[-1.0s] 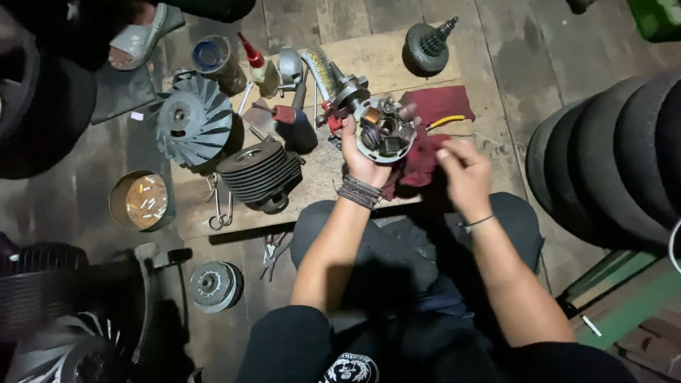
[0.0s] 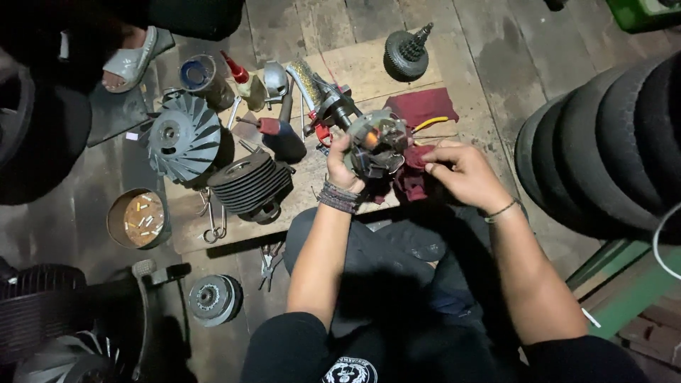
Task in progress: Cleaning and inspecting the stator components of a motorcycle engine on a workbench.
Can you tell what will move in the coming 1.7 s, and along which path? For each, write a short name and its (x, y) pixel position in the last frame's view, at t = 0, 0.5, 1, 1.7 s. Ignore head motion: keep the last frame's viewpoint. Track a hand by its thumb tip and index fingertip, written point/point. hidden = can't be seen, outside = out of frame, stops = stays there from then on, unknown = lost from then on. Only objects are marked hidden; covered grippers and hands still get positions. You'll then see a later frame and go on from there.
crumpled dark red rag: (413, 172) (397, 150) (409, 132) (403, 143)
left hand: (347, 132)/(366, 121) (328, 127)/(348, 118) (366, 135)/(385, 127) (332, 123)/(353, 115)
right hand: (428, 166)/(420, 159) (406, 150)/(400, 142) (419, 132)/(412, 127) (404, 153)/(400, 145)

